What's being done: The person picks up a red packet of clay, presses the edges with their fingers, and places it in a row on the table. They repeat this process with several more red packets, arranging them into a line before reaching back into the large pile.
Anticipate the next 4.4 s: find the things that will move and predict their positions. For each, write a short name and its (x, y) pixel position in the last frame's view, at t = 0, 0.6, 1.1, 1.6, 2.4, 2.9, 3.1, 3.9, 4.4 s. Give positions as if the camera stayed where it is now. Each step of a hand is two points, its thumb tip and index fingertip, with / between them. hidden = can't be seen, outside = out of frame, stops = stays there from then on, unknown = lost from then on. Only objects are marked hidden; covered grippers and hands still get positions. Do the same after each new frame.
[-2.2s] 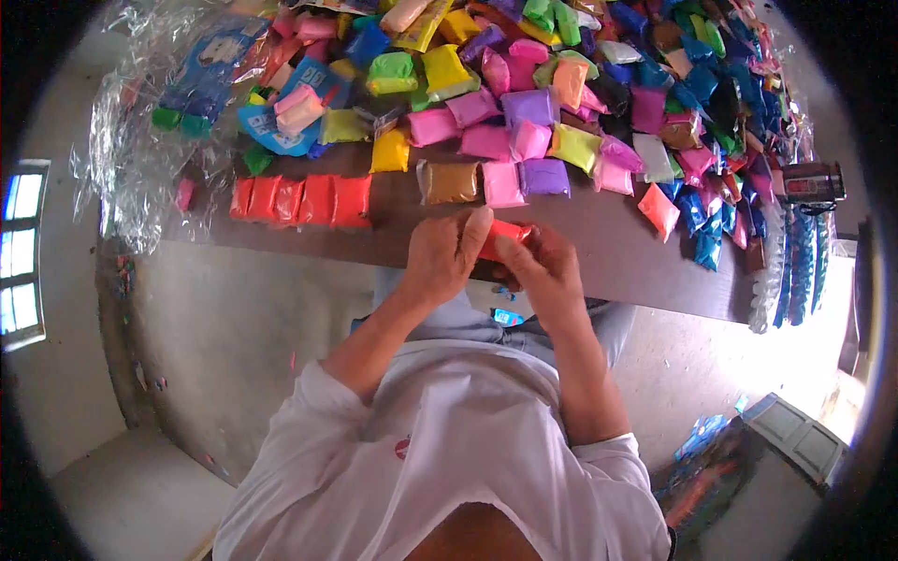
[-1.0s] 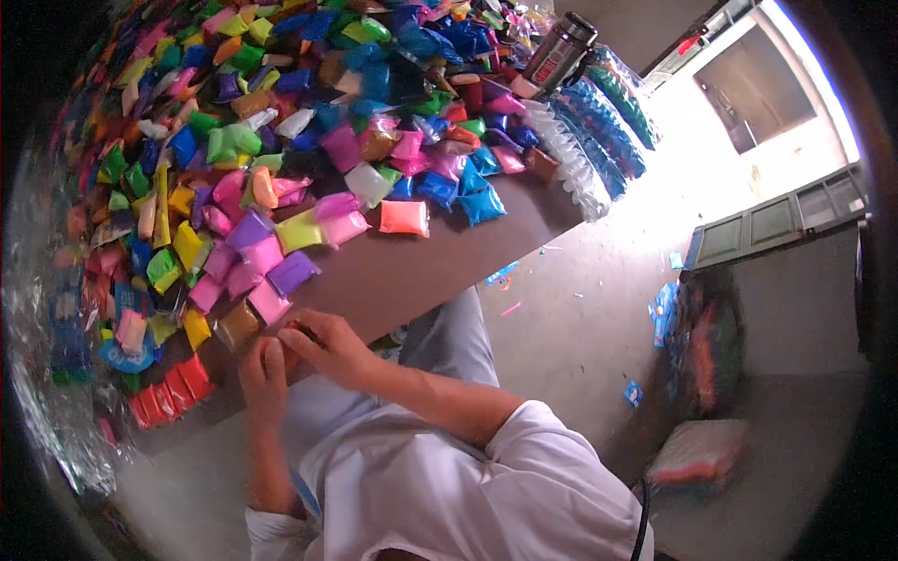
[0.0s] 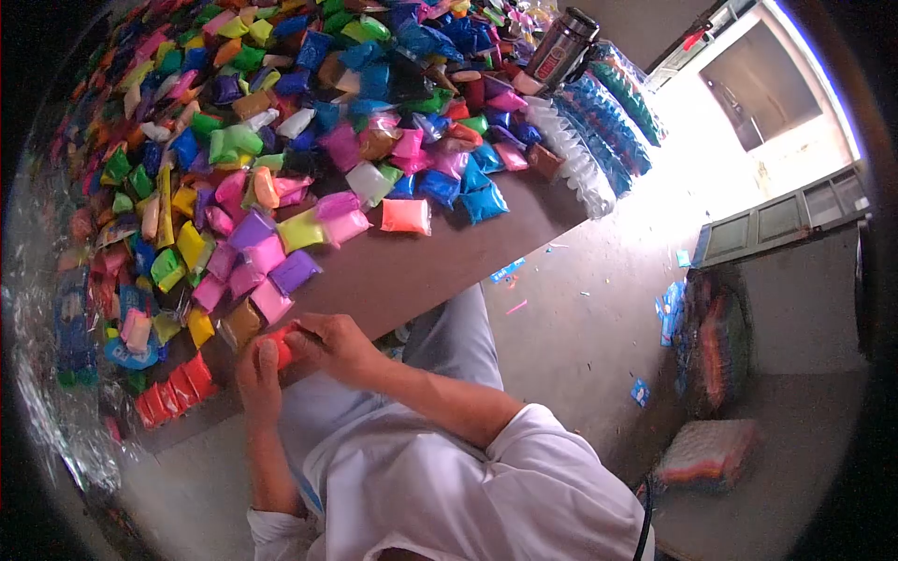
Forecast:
red clay packet: (279, 346) (273, 349) (279, 323) (275, 350) (279, 327) (280, 329) (278, 330) (285, 324) (256, 371)
left hand: (267, 341)/(274, 344) (244, 335)/(259, 336) (244, 334)/(258, 337) (252, 338)/(263, 337) (259, 340)/(274, 344) (253, 343)/(271, 344) (246, 342)/(271, 341) (245, 347)/(272, 366) (233, 410)/(258, 429)
right hand: (295, 339)/(297, 335) (301, 358)/(274, 328) (293, 334)/(296, 325) (281, 341)/(289, 338) (292, 322)/(286, 321) (291, 323)/(285, 328) (289, 316)/(283, 325) (292, 317)/(291, 308) (259, 380)/(258, 366)

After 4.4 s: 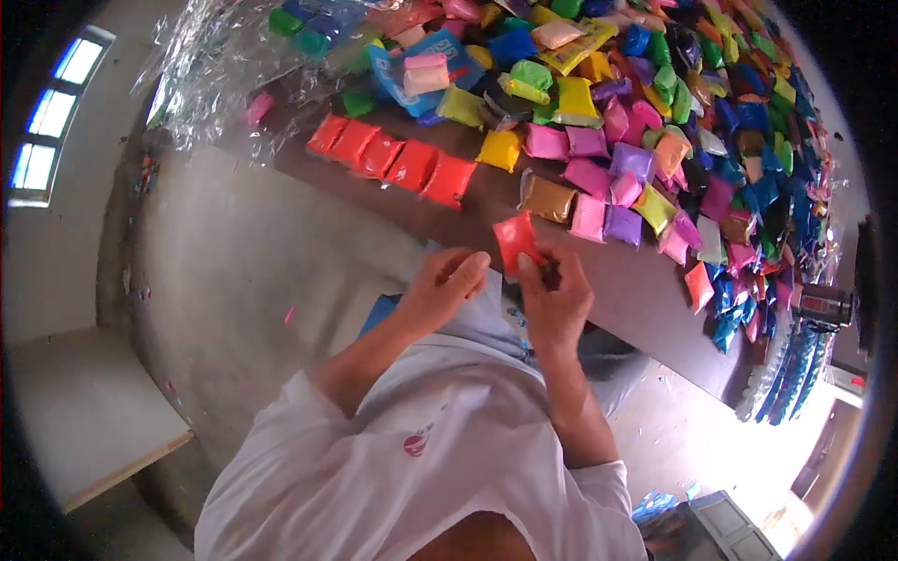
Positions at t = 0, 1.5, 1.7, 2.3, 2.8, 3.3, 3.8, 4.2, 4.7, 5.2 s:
red clay packet: (516, 244) (466, 200) stops
left hand: (487, 257)/(475, 291) (486, 274)/(476, 302) (515, 269)/(499, 292) (560, 233)/(543, 257) (576, 264)/(555, 275) (567, 262)/(553, 271) (568, 262)/(554, 270) (564, 263)/(551, 273) stops
right hand: (527, 260)/(540, 251) (487, 225)/(497, 203) (531, 234)/(537, 220) (621, 260)/(625, 251) (759, 148)/(758, 140) (733, 58)/(736, 47) (763, 132)/(761, 124) (768, 94)/(762, 82) (767, 101)/(758, 89) (757, 77)/(760, 64)

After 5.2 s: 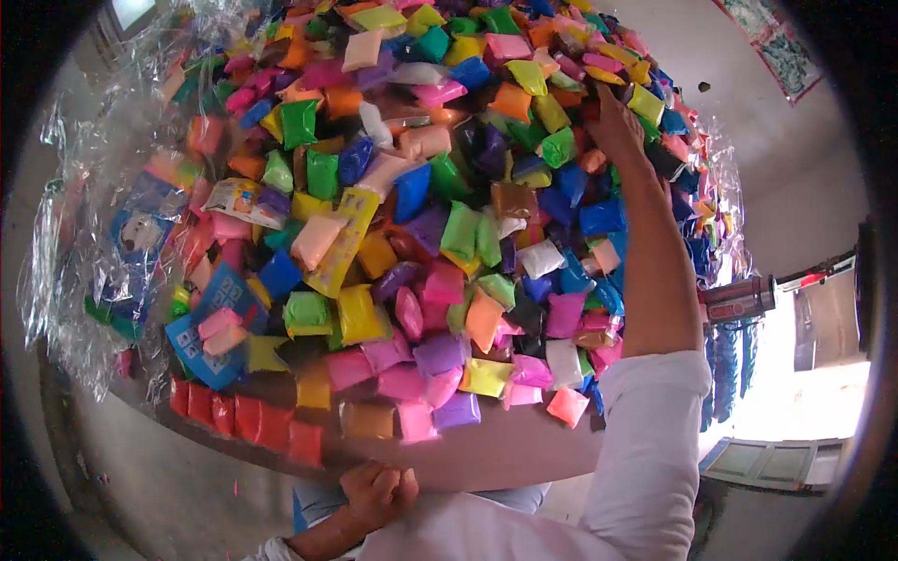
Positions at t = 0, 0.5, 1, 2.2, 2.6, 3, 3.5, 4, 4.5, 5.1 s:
red clay packet: hidden hidden (571, 217) (433, 471) (430, 479) (430, 475) (435, 483) (431, 481) (434, 483) (440, 482)
red clay packet: hidden hidden (534, 250) (519, 283) stops
left hand: (404, 471)/(397, 482) (405, 472)/(398, 484) (408, 476)/(399, 488) (427, 480)/(428, 466) (435, 489)/(430, 475) (426, 479)/(427, 469) (436, 492)/(434, 485) (428, 480)/(425, 474) stops
right hand: (593, 116)/(596, 94) (592, 133)/(587, 111) (574, 227)/(572, 220) (440, 489)/(432, 471) (448, 486)/(437, 473) (442, 489)/(435, 476) (461, 484)/(460, 464) (459, 480)/(453, 471) stops

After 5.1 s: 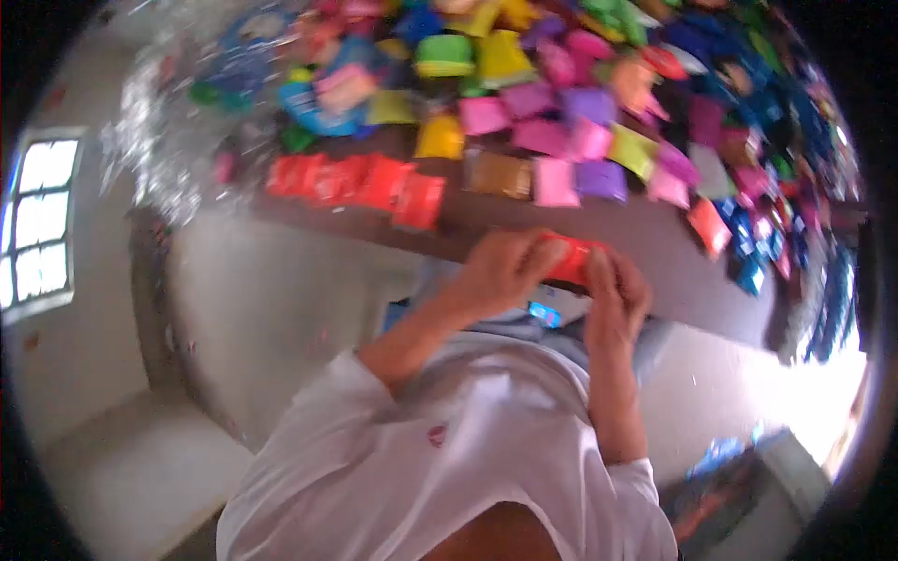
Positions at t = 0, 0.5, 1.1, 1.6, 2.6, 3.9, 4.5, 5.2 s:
red clay packet: (572, 259) (562, 260) (566, 255) (562, 249) (564, 245) (568, 238) (559, 246) (429, 233)
left hand: (560, 253)/(553, 244) (559, 249)/(549, 257) (571, 251)/(552, 254) (564, 249)/(557, 260) (553, 227)/(547, 268) (566, 244)/(559, 253) (556, 246)/(556, 247) (390, 256)/(401, 284)
right hand: (598, 253)/(588, 250) (588, 249)/(573, 262) (601, 245)/(582, 257) (586, 255)/(582, 263) (592, 268)/(602, 221) (580, 260)/(559, 259) (576, 249)/(590, 211) (447, 232)/(461, 215)

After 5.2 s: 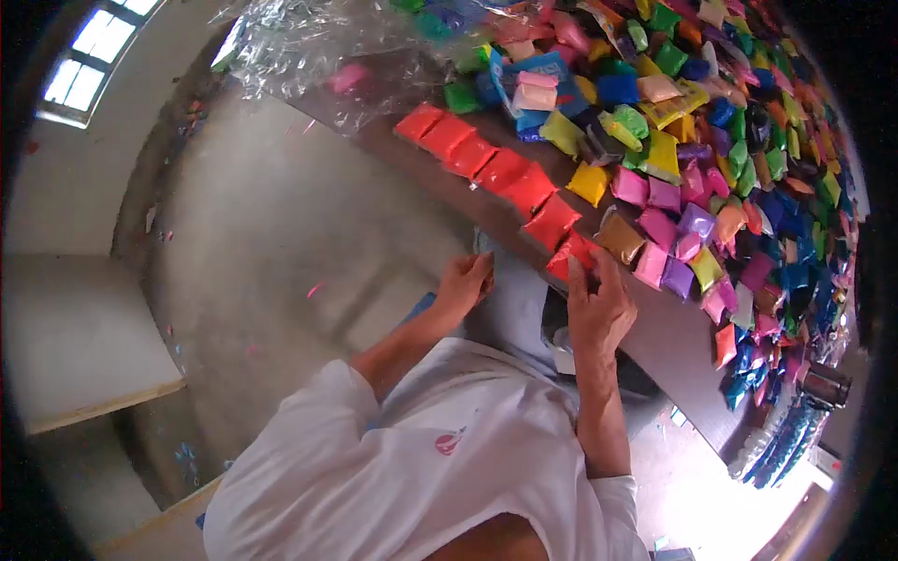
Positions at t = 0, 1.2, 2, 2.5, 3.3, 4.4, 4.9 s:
left hand: (492, 254)/(488, 282) (466, 227)/(465, 256) (428, 168)/(435, 197) (456, 140)/(447, 157) (449, 207)/(446, 234) (562, 308)/(561, 293) (565, 308)/(563, 297)
right hand: (578, 262)/(594, 255) (517, 231)/(531, 187) (501, 238)/(500, 176) (497, 232)/(496, 177) (633, 250)/(633, 235) (547, 261)/(558, 232) (555, 259)/(564, 241)

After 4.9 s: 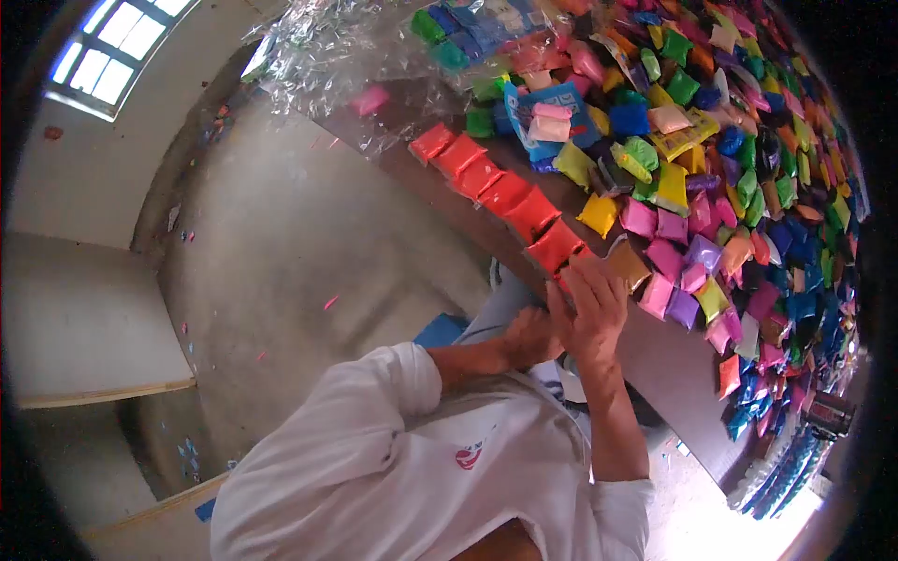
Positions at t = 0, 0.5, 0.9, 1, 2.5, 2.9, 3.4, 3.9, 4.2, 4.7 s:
red clay packet: (761, 247) (761, 247) (761, 247) (761, 247) (756, 247) (696, 343) (653, 354) stops
left hand: (571, 335)/(570, 325) (585, 342)/(586, 332) (582, 345)/(581, 333) (576, 352)/(569, 347) (651, 371)/(636, 369) (662, 347)/(651, 354) (662, 370)/(651, 351) (660, 375)/(646, 355) (664, 366)/(648, 353) (668, 359)/(658, 349)
right hand: (560, 288)/(569, 271) (600, 325)/(605, 320) (602, 326)/(606, 321) (603, 327)/(607, 323) (758, 258)/(772, 237) (718, 351)/(717, 332) (676, 360)/(673, 350) (679, 362)/(678, 350) (687, 356)/(682, 347) (677, 374)/(666, 366)

